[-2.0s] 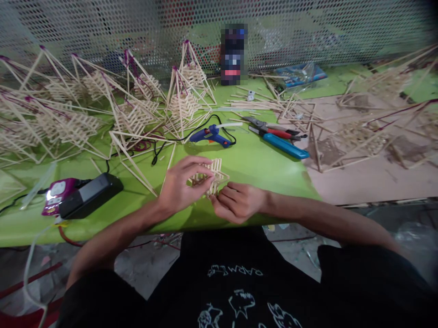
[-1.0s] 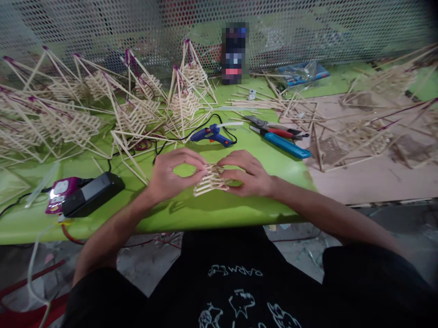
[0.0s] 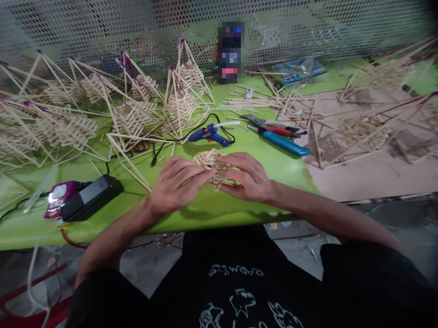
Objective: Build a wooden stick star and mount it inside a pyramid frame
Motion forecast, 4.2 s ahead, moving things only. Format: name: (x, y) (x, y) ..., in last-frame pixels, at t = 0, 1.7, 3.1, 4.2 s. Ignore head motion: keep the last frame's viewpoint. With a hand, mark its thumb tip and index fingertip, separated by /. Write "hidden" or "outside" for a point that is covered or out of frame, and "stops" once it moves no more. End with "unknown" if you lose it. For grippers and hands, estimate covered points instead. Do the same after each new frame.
layered wooden stick star: (213, 169) (233, 176) (210, 178) (208, 169)
left hand: (204, 178)/(218, 176) (212, 211)/(208, 211) (201, 171)/(205, 168) (190, 170)/(189, 171)

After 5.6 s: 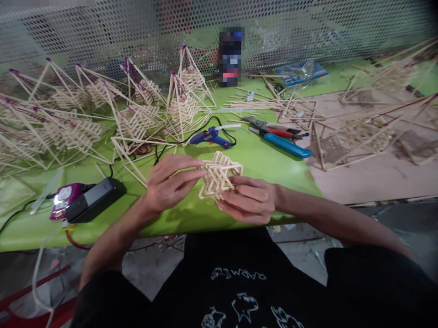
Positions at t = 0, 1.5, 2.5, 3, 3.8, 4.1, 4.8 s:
left hand: (200, 174)/(207, 174) (193, 189)/(206, 188) (202, 187)/(211, 187) (198, 182)/(213, 184) (196, 180)/(207, 180) (194, 183)/(209, 185) (198, 187)/(208, 190)

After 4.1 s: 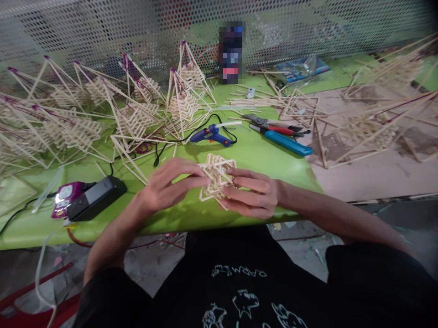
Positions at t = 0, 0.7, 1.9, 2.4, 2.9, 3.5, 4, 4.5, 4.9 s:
layered wooden stick star: (217, 179) (216, 181) (215, 174) (212, 185) (215, 197) (214, 188) (216, 182) stops
left hand: (194, 181)/(210, 183) (198, 185)/(209, 188) (200, 172)/(200, 168) (200, 176)/(200, 175) (201, 186)/(204, 185) (197, 188)/(202, 194) (199, 191)/(208, 194) (199, 189)/(207, 188) (196, 185)/(208, 184)
right hand: (224, 202)/(225, 203) (223, 205)/(226, 200) (226, 194)/(226, 193) (222, 201)/(220, 205) (223, 216)/(212, 163) (219, 200)/(218, 174) (219, 197)/(221, 178) stops

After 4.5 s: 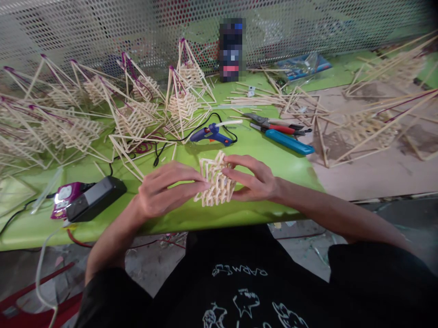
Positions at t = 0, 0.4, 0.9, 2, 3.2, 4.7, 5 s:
left hand: (199, 190)/(207, 189) (196, 185)/(208, 185) (195, 185)/(205, 183) (207, 182)/(196, 160) (198, 181)/(199, 179) (211, 179)/(214, 177) (215, 179)/(216, 176)
right hand: (220, 195)/(222, 176) (220, 195)/(220, 176) (218, 194)/(218, 173) (219, 197)/(218, 176) (220, 196)/(217, 172) (219, 183)/(221, 179) (221, 182)/(220, 181)

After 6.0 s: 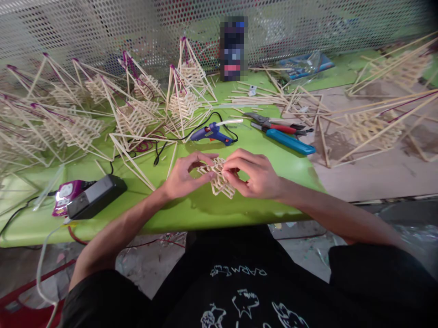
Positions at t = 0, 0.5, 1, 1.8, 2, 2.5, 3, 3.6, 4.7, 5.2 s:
layered wooden stick star: (218, 176) (218, 174) (217, 172) (218, 171) (217, 173) (214, 175) (211, 176) (214, 175) (214, 160) (216, 166)
left hand: (216, 176)/(212, 167) (216, 176)/(213, 167) (213, 171)/(212, 161) (206, 167)/(207, 168) (204, 172)/(208, 171) (196, 175)/(205, 174) (195, 180)/(202, 176) (201, 182)/(212, 182) (211, 171)/(206, 155) (212, 175)/(210, 159)
right hand: (227, 174)/(224, 174) (231, 174)/(226, 176) (222, 187)/(220, 163) (218, 183)/(220, 160) (218, 187)/(218, 164) (218, 190)/(218, 165) (217, 193)/(217, 167) (216, 194)/(217, 168) (231, 169)/(228, 167) (225, 173)/(229, 175)

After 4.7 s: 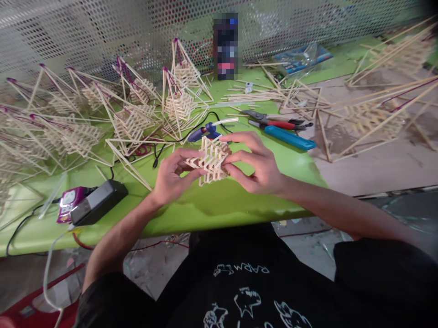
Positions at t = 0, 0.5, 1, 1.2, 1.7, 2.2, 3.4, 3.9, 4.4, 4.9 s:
layered wooden stick star: (211, 161) (213, 166) stops
left hand: (208, 172)/(202, 156) (210, 176)/(206, 160) (211, 173)/(209, 159) (211, 170)/(209, 155) (209, 171)/(209, 154) (210, 174)/(209, 155) (209, 174)/(209, 154) (210, 173)/(209, 155) (212, 173)/(211, 151) (212, 176)/(211, 156)

